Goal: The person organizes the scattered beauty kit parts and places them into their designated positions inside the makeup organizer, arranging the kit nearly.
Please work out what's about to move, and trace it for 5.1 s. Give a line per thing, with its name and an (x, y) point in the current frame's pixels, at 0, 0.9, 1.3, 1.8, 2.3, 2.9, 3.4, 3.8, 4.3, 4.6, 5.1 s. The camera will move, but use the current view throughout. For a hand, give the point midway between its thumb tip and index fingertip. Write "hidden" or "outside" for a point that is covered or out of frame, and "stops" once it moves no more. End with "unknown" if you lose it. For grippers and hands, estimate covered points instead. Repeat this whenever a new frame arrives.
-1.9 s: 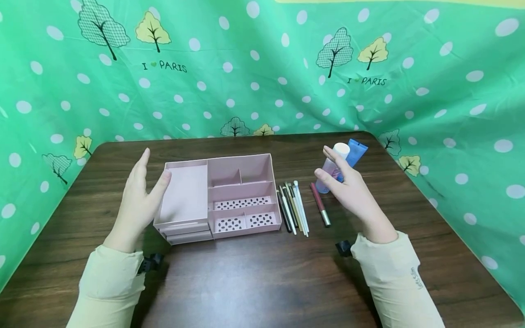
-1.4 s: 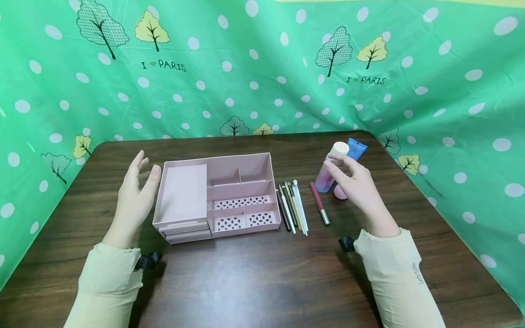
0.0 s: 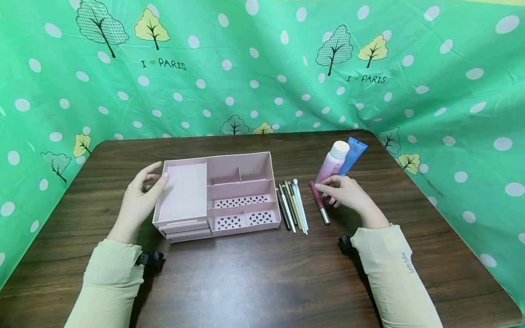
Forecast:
dark pink lip gloss tube with silver cap: (319, 201) (319, 201) (318, 202) (319, 206) (321, 206) (325, 202) (320, 194) (312, 191) (302, 186) (294, 186) (276, 185)
right hand: (327, 186) (325, 195) (325, 199) (326, 201) (327, 203) (329, 197) (326, 191) (319, 189) (309, 187) (300, 186) (284, 188)

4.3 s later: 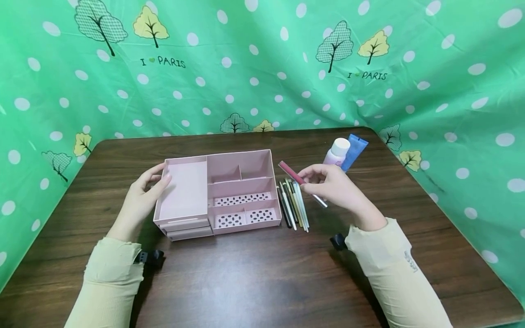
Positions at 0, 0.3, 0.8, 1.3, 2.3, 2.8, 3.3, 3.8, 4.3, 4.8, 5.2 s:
dark pink lip gloss tube with silver cap: (303, 184) (295, 183) (277, 182) (260, 183) (242, 191) (240, 195) stops
right hand: (309, 184) (301, 184) (284, 185) (268, 186) (247, 194) (245, 197) (244, 198) (247, 197) (247, 194) (256, 198) (269, 201)

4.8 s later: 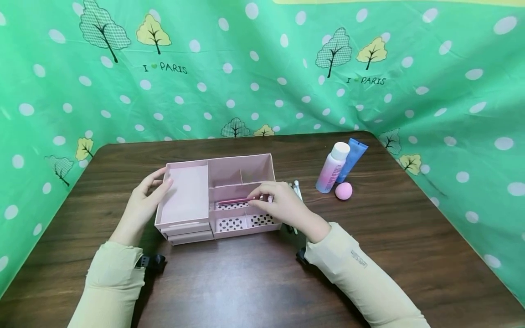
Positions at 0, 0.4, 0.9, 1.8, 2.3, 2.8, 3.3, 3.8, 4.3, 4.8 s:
right hand: (256, 202) (270, 205) (290, 195) (339, 170) (349, 174) (353, 178) (353, 183) (349, 189) (351, 194) (344, 190)

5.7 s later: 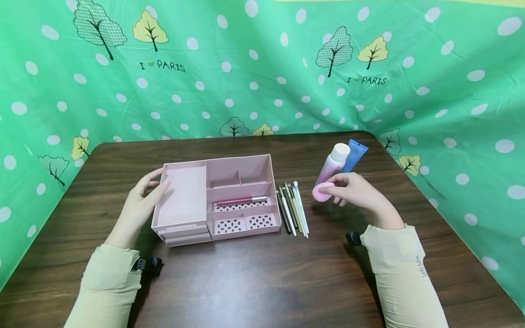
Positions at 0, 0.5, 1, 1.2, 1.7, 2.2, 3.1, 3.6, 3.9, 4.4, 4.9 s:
pink egg-shaped makeup sponge: (323, 191) (316, 190) (298, 192) (288, 195) (271, 202) (243, 208) (233, 217) (231, 220) (229, 221) stops
right hand: (331, 191) (323, 189) (305, 193) (295, 196) (278, 205) (252, 212) (240, 220) (239, 222) stops

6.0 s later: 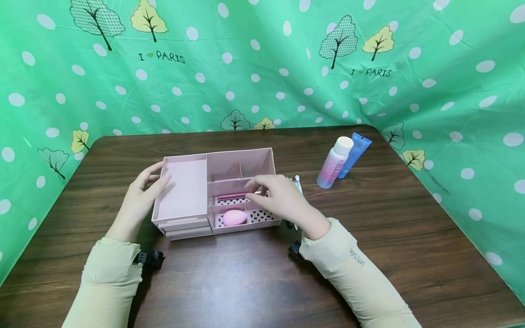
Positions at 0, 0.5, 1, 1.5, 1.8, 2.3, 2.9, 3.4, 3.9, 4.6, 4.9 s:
right hand: (254, 193) (277, 171) (309, 150) (340, 136) (353, 133) (356, 132) (353, 137) (348, 146) (346, 154) stops

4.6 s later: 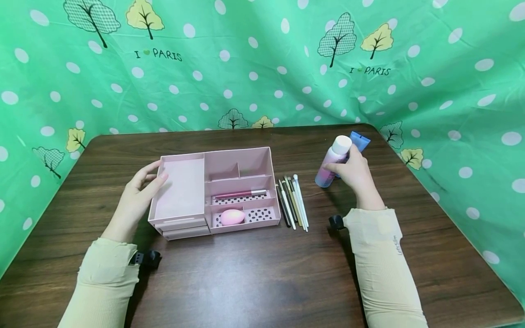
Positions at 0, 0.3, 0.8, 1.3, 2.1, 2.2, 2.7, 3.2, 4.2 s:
pink and blue spray bottle with white cap: (333, 161) (333, 161) (333, 161) (333, 155) (328, 144) (326, 143) (319, 142) (307, 145) (277, 148)
right hand: (344, 155) (343, 156) (343, 155) (342, 149) (337, 135) (337, 133) (329, 135) (318, 141) (286, 144)

